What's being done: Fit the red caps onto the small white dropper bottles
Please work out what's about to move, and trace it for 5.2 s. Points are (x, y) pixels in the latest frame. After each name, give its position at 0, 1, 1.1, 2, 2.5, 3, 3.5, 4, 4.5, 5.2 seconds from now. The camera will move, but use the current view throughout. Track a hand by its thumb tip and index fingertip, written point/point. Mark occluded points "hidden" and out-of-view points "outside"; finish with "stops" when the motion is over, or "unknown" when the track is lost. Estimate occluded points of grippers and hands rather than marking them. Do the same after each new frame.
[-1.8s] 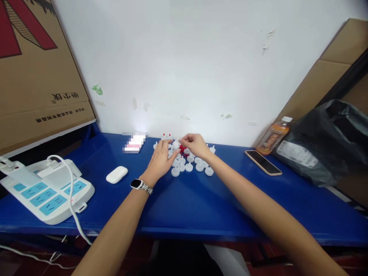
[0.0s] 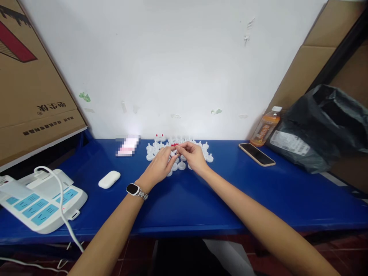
white dropper top: (174, 153) (174, 149) (173, 141) (163, 138) stops
small red cap: (177, 147) (176, 145) (175, 137) (162, 135) stops
white dropper top: hidden hidden hidden hidden (170, 141) (170, 141) (166, 148) (168, 151) (169, 155) (172, 156)
left hand: (177, 157)/(179, 149) (177, 155)/(173, 141) (174, 155)/(170, 144) (172, 157)/(170, 156) (171, 157)/(169, 156) (170, 155)/(169, 155) (170, 152)/(168, 142) (170, 150)/(171, 156) (170, 157)/(175, 154) (176, 158)/(175, 157)
right hand: (176, 147)/(177, 149) (174, 143)/(180, 144) (175, 136)/(178, 137) (163, 135)/(163, 134) (172, 136)/(171, 136) (171, 138)/(171, 137) (170, 142)/(169, 144) (179, 152)/(180, 153) (182, 151)/(181, 154) (174, 144)/(174, 145)

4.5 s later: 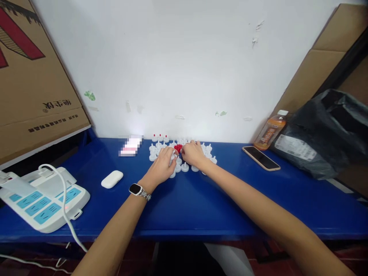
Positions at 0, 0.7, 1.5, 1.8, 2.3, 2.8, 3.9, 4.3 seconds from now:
white dropper top: (173, 156) (176, 157) (176, 157) (176, 158) (176, 158) (175, 157) (168, 141) (168, 138)
small red cap: (182, 151) (178, 148) (176, 148) (176, 149) (177, 151) (174, 151) (166, 136) (167, 134)
left hand: (174, 158)/(179, 156) (180, 159)/(179, 158) (180, 161)/(178, 157) (179, 162)/(176, 158) (179, 161)/(176, 158) (179, 160)/(176, 155) (180, 163)/(175, 163) (179, 162)/(175, 164)
right hand: (185, 153)/(184, 155) (178, 145)/(178, 146) (178, 147)/(179, 148) (179, 147)/(180, 148) (181, 146)/(178, 152) (174, 152)/(178, 152) (166, 138)/(167, 136) (169, 137)/(167, 134)

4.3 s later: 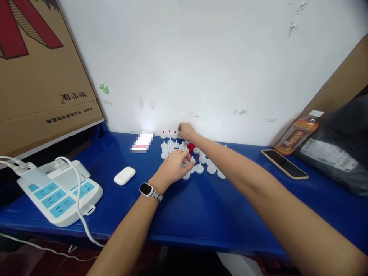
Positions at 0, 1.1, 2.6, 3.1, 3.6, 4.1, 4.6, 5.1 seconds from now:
white dropper top: hidden hidden (187, 151) (189, 151) (198, 155) (197, 154) (192, 145) (188, 136)
small red cap: hidden hidden (194, 153) (196, 148) (203, 149) (201, 149) (195, 140) (189, 131)
left hand: (195, 163)/(190, 163) (192, 163)/(188, 164) (188, 152)/(186, 152) (190, 153)/(189, 153) (197, 158)/(195, 158) (197, 157)/(196, 157) (194, 156)/(189, 144) (190, 157)/(188, 156)
right hand: (181, 134)/(179, 131) (165, 133)/(163, 132) (191, 156)/(194, 157) (194, 149)/(196, 149) (198, 147)/(199, 148) (198, 145)/(199, 153) (193, 138)/(196, 138) (190, 132)/(188, 132)

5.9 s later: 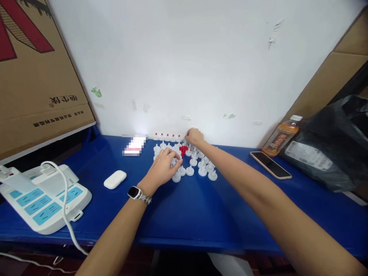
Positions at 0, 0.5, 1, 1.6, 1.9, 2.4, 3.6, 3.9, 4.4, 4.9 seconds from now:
white dropper top: (186, 140) (179, 143) (175, 154) (176, 155) (177, 155) (183, 156) (184, 156) (184, 159) (187, 158) (188, 160)
small red cap: hidden hidden hidden hidden (184, 153) (187, 152) (193, 150) (188, 153) (189, 154) (190, 156)
left hand: (182, 160)/(180, 160) (177, 152)/(175, 144) (179, 156)/(178, 154) (180, 157)/(179, 156) (180, 157)/(180, 157) (188, 161)/(189, 154) (189, 161)/(187, 146) (189, 162)/(188, 148) (193, 165)/(194, 150) (193, 166)/(193, 149)
right hand: (188, 137)/(188, 136) (182, 137)/(183, 140) (185, 155)/(184, 156) (186, 157)/(186, 158) (185, 153)/(186, 155) (188, 152)/(189, 154) (195, 147)/(192, 156) (189, 154)/(190, 155) (191, 155)/(195, 162) (190, 152)/(198, 165)

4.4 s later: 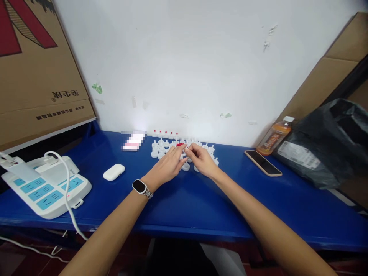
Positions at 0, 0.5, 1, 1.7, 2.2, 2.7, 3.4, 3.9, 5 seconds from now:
white dropper top: (183, 153) (184, 155) (180, 153) (183, 151) (184, 152) (184, 144) (182, 137) stops
small red cap: (185, 150) (186, 152) (183, 146) (185, 147) (186, 146) (187, 141) (182, 133) stops
left hand: (188, 160)/(190, 146) (188, 161)/(189, 145) (185, 157)/(182, 139) (185, 159)/(187, 146) (185, 158)/(187, 147) (182, 156)/(180, 143) (182, 167)/(176, 165) (181, 168)/(176, 164) (177, 149)/(174, 152)
right hand: (186, 150)/(190, 157) (185, 148)/(193, 161) (184, 148)/(184, 148) (185, 147)/(191, 157) (185, 144)/(192, 156) (187, 140)/(189, 142) (183, 135)/(181, 135) (184, 135)/(181, 134) (188, 152)/(186, 153)

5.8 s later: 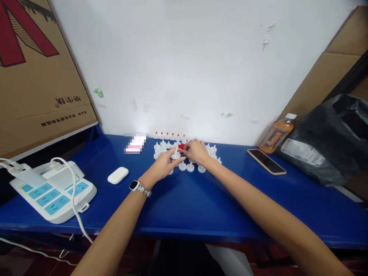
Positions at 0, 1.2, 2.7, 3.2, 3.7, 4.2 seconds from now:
white dropper top: (176, 154) (181, 157) (192, 133) (189, 137) stops
small red cap: (185, 149) (184, 151) (193, 128) (189, 133) stops
left hand: (185, 158)/(183, 153) (187, 164)/(186, 152) (186, 161)/(184, 161) stops
right hand: (185, 150)/(185, 153) (184, 151)/(188, 157) (194, 130)/(192, 130) (191, 135)/(189, 135) (191, 135)/(189, 135) (191, 138)/(191, 138)

